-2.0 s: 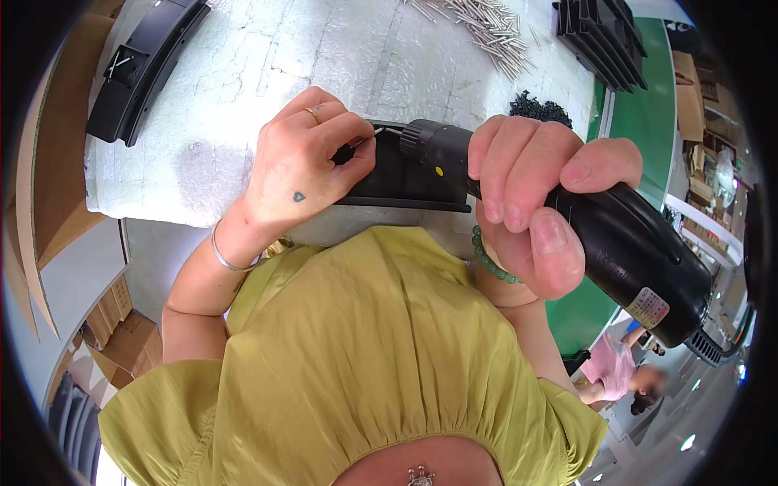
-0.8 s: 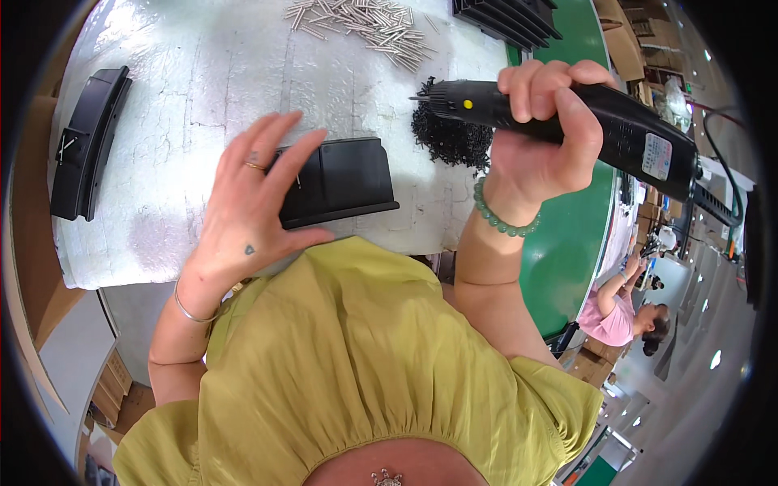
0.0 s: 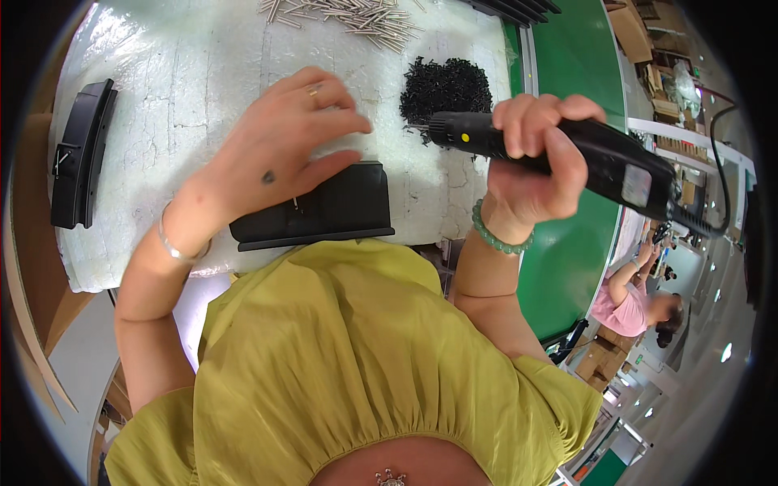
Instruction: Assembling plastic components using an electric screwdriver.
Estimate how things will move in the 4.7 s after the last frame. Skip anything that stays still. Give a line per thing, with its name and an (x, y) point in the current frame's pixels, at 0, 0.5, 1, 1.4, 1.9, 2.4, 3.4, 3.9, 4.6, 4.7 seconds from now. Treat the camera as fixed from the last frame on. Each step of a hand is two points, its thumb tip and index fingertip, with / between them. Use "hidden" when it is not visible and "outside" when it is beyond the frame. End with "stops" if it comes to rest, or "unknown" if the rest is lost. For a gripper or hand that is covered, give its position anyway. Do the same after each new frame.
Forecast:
black electric screwdriver: (565, 148) (594, 186) (599, 183) (603, 189) (601, 194) (595, 204) (558, 218) (463, 231) (433, 236) (426, 233)
thin silver metal spring: hidden hidden hidden hidden hidden hidden (271, 108) (306, 176) (311, 172) (311, 172)
left hand: (342, 153)/(366, 122) (421, 118)/(420, 101) (421, 106)/(416, 94) (423, 115)/(469, 67) (417, 121)/(476, 77) (392, 128)/(489, 109) (284, 115)/(294, 104) (289, 190)/(299, 177) (295, 187)/(300, 178) (296, 187)/(300, 178)
right hand: (551, 132)/(569, 101) (625, 201)/(653, 160) (624, 194)/(653, 152) (629, 212)/(665, 175) (627, 230)/(661, 185) (618, 243)/(648, 202) (597, 254)/(632, 206) (460, 273)/(497, 211) (420, 275)/(457, 216) (415, 276)/(452, 218)

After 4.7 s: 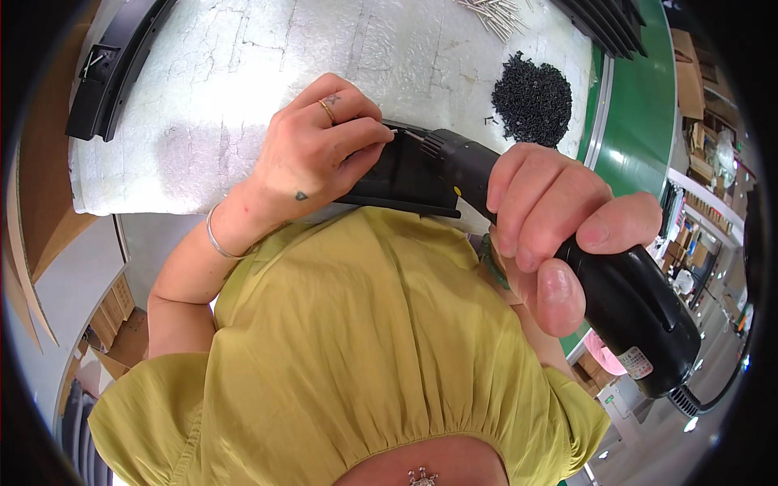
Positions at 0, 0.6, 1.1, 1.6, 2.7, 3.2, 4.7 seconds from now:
black electric screwdriver: (569, 241) (553, 242) (540, 226) (655, 241) (637, 214) (637, 337) (632, 283)
curved black plastic panel: (387, 174) (387, 174) (387, 174) (381, 159) (114, 35) hidden hidden
stack of curved black plastic panels: (113, 66) (113, 66) (113, 66) (113, 66) (137, 33) (643, 168) hidden
left hand: (369, 142)/(381, 134) (371, 145)/(383, 138) (378, 148)/(382, 143) (378, 181)/(424, 105) (130, 101)/(91, 30) (570, 154)/(630, 120) (459, 52)/outside
right hand: (539, 278)/(603, 237) (499, 299)/(568, 261) (450, 271)/(523, 220) (685, 285)/(725, 252) (656, 227)/(673, 203) (633, 344)/(648, 325) (640, 294)/(659, 276)

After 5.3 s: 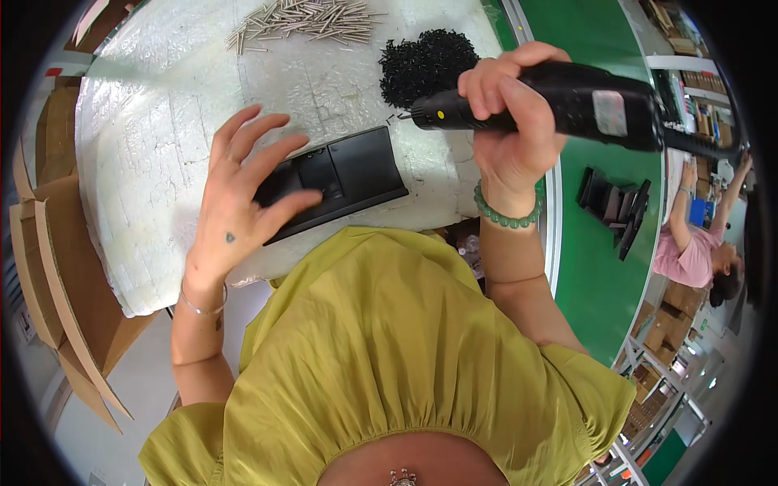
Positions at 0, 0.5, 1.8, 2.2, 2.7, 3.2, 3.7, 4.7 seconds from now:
black electric screwdriver: (547, 103) (602, 166) (538, 161) (394, 174) (362, 168) (337, 177) (384, 138) (405, 222)
thin silver metal spring: hidden hidden hidden (293, 169) (298, 168) (298, 168) (289, 166) (315, 156)
left hand: (308, 199)/(300, 140) (404, 125)/(407, 111) (252, 86)/(252, 79) (287, 177)/(288, 169) (291, 178)/(290, 171) (291, 178)/(287, 175) (280, 183)/(281, 174) (316, 183)/(305, 173)
right hand: (510, 85)/(522, 49) (638, 181)/(664, 118) (566, 200)/(614, 126) (407, 216)/(398, 122) (370, 203)/(345, 116) (348, 214)/(319, 131) (444, 175)/(411, 77) (451, 339)/(478, 268)

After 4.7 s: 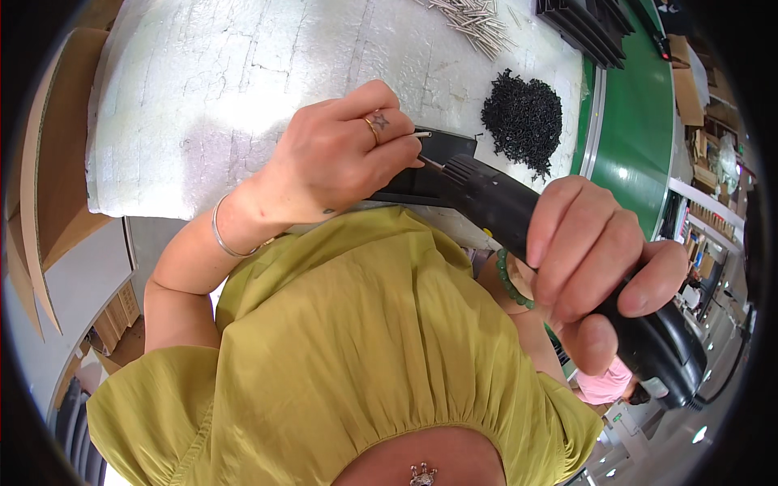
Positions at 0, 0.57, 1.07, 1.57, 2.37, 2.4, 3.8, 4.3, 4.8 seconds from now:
black electric screwdriver: (583, 261) (578, 230) (566, 212) (556, 194) (583, 181) (588, 186) (629, 220) (646, 249) (628, 270)
thin silver metal spring: (419, 135) (398, 132) (381, 130) (383, 130) (367, 126) (368, 124) (497, 107) (523, 117) (506, 126)
left hand: (401, 159)/(405, 145) (345, 135)/(370, 117) (361, 141)/(367, 137) (365, 144)/(368, 140) (349, 151)/(367, 145) (345, 148)/(369, 141) (468, 134)/(480, 118) (496, 133)/(503, 125) (473, 145)/(487, 135)
right hand: (582, 350)/(637, 310) (582, 281)/(632, 229) (554, 242)/(599, 183) (539, 221)/(579, 155) (615, 240)/(649, 174) (622, 236)/(655, 171) (639, 233)/(670, 199) (657, 294)/(693, 265) (622, 331)/(668, 312)

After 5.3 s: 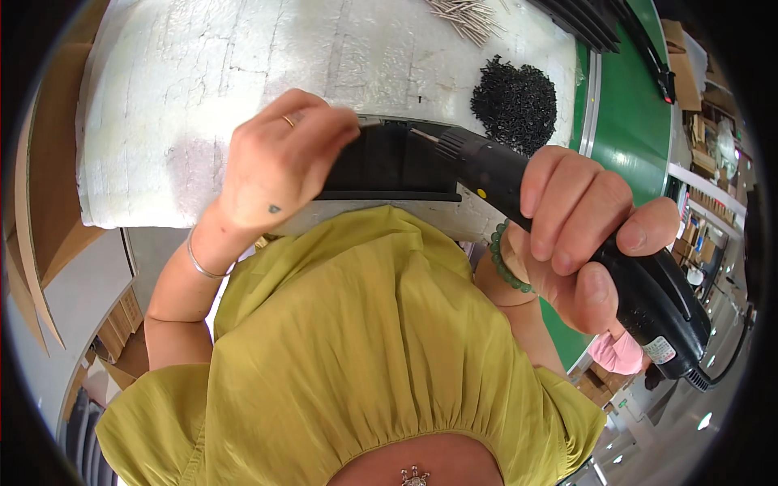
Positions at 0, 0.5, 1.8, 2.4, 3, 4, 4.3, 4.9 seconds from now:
black electric screwdriver: (583, 231) (546, 203) (597, 111) (609, 179) (623, 241) (622, 231) (618, 223) (579, 201)
thin silver metal spring: (370, 124) (363, 126) (381, 143) stops
left hand: (343, 131)/(350, 123) (352, 138)/(351, 136) (370, 161)/(366, 153) (411, 112)/(418, 91) (420, 140)/(424, 127) outside (371, 36)/(378, 25) (369, 136)/(373, 129)
right hand: (589, 290)/(651, 241) (528, 243)/(583, 181) (585, 91)/(603, 31) (638, 217)/(675, 158) (640, 339)/(698, 293) (625, 255)/(666, 209) (627, 265)/(668, 222) (567, 228)/(613, 167)

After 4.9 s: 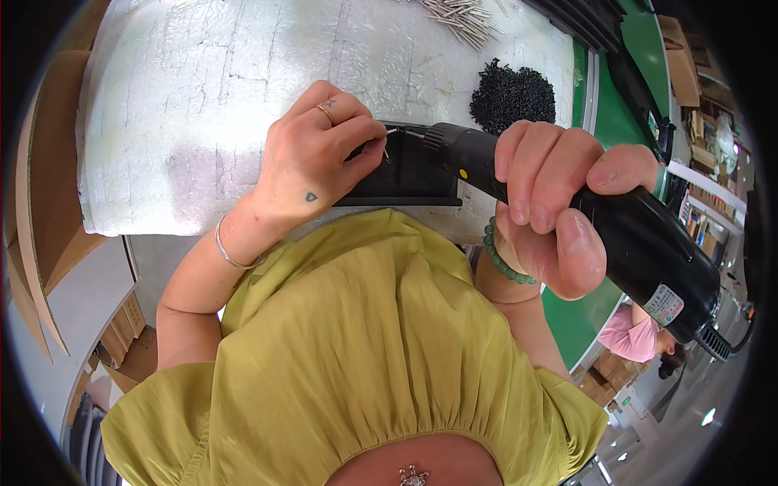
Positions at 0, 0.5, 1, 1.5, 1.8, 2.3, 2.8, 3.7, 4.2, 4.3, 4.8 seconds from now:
black electric screwdriver: (577, 207) (566, 196) (544, 184) (629, 208) (625, 202) (615, 197) (647, 234) (649, 262) (648, 265) (648, 265) (640, 236)
curved black plastic panel: (387, 170) (387, 170) (387, 170) (382, 218) (377, 174) (380, 182) stops
left hand: (369, 141)/(374, 135) (373, 144)/(376, 137) (377, 150)/(377, 145) (352, 222)/(372, 170) (362, 173)/(382, 123) (406, 163)/(434, 120) (501, 135)/(504, 119) (511, 153)/(517, 130) (511, 156)/(536, 133) (513, 156)/(556, 137) (423, 22)/(428, 1)
right hand: (567, 232)/(610, 173) (531, 214)/(575, 149) (474, 176)/(519, 121) (643, 210)/(670, 168) (619, 186)/(642, 155) (604, 180)/(627, 155) (661, 244)/(686, 216) (658, 306)/(689, 285) (659, 316)/(691, 293) (660, 315)/(693, 292) (653, 259)/(680, 229)

